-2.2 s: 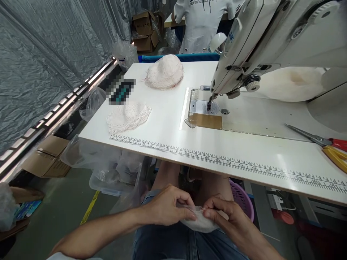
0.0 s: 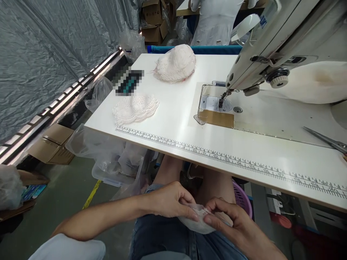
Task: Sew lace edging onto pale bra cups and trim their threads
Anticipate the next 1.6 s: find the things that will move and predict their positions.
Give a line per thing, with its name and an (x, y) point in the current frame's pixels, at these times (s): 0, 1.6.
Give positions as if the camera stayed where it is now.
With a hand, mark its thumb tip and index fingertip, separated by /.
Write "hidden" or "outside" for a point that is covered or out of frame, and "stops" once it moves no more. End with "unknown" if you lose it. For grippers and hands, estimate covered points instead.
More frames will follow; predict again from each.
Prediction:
pale lace-trimmed bra cup: (198, 220) (201, 228)
left hand: (203, 221)/(199, 219) (214, 228)/(206, 225)
right hand: (201, 212)/(205, 219) (204, 213)/(209, 226)

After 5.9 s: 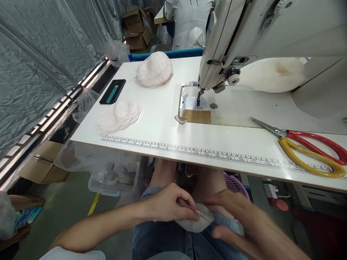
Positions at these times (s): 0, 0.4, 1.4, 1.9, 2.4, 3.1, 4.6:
pale lace-trimmed bra cup: (195, 219) (197, 220) (176, 186) (146, 68) (154, 66) (154, 69) (154, 69)
pale lace panel: (119, 116) (119, 116) (119, 116) (119, 116) (119, 116) (127, 116) (177, 127)
left hand: (203, 221)/(201, 216) (199, 216)/(198, 211) (170, 206)/(171, 199) (130, 70)/(134, 64) (136, 69)/(139, 65) (122, 105)/(124, 107) (182, 145)/(200, 143)
right hand: (208, 224)/(205, 212) (199, 208)/(209, 219) unknown

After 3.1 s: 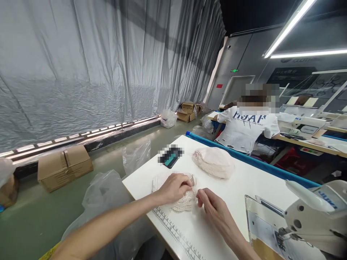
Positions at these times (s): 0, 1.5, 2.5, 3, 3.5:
pale lace panel: (183, 195) (242, 259) (229, 241) stops
left hand: (190, 187)/(192, 191) outside unknown
right hand: (198, 189)/(201, 205) outside outside unknown

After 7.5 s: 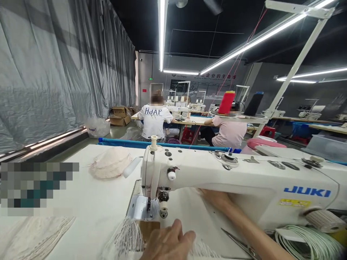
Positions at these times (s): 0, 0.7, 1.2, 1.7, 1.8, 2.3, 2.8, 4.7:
pale lace panel: (126, 240) (126, 240) (126, 240) (126, 240) (126, 240) (126, 240) (126, 240) (130, 253)
sheer mesh cup lining: (200, 192) (205, 219) outside hidden hidden outside outside outside
left hand: outside/(192, 241) (216, 208)/(205, 203) outside unknown
right hand: (194, 178)/(194, 172) (223, 253)/(212, 249) outside/(215, 255) outside outside outside outside unknown

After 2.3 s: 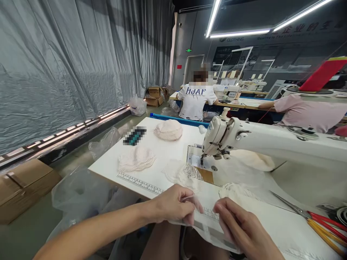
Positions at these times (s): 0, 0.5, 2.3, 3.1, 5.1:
pale lace panel: (183, 173) (183, 173) (197, 180) (193, 180) (202, 175)
sheer mesh cup lining: (206, 220) (199, 179) (189, 183) (184, 182) (199, 181)
left hand: (194, 210)/(204, 215) (194, 165)/(191, 170) (193, 164)/(191, 170) (187, 164)/(187, 164) unknown
right hand: (215, 202)/(220, 222) (214, 185)/(217, 197) unknown

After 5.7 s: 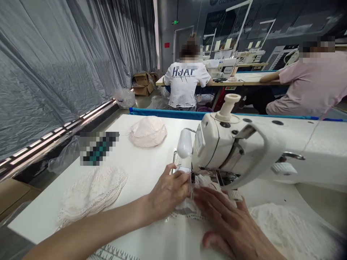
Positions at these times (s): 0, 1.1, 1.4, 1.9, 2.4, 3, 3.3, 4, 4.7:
pale lace panel: (191, 199) (198, 202) (195, 202) (195, 200) (195, 199) (195, 195) (190, 180) (189, 178) (187, 173)
sheer mesh cup lining: (184, 213) (193, 214) (193, 212) (193, 208) (193, 205) (192, 199) (186, 180) (185, 177) (183, 171)
left hand: (193, 194)/(189, 194) (185, 204)/(192, 209) (188, 210)/(190, 218) (190, 218)/(192, 226) (194, 221)/(198, 222) (197, 222)/(197, 220) (194, 201)/(193, 203) (190, 196)/(192, 199) (191, 201)/(190, 195)
right hand: (201, 235)/(197, 201) (208, 218)/(200, 217) (216, 225)/(203, 228) (213, 232)/(204, 237) (208, 236)/(203, 236) outside/(200, 219) (198, 229)/(199, 194) (204, 223)/(200, 200) (203, 217)/(202, 193)

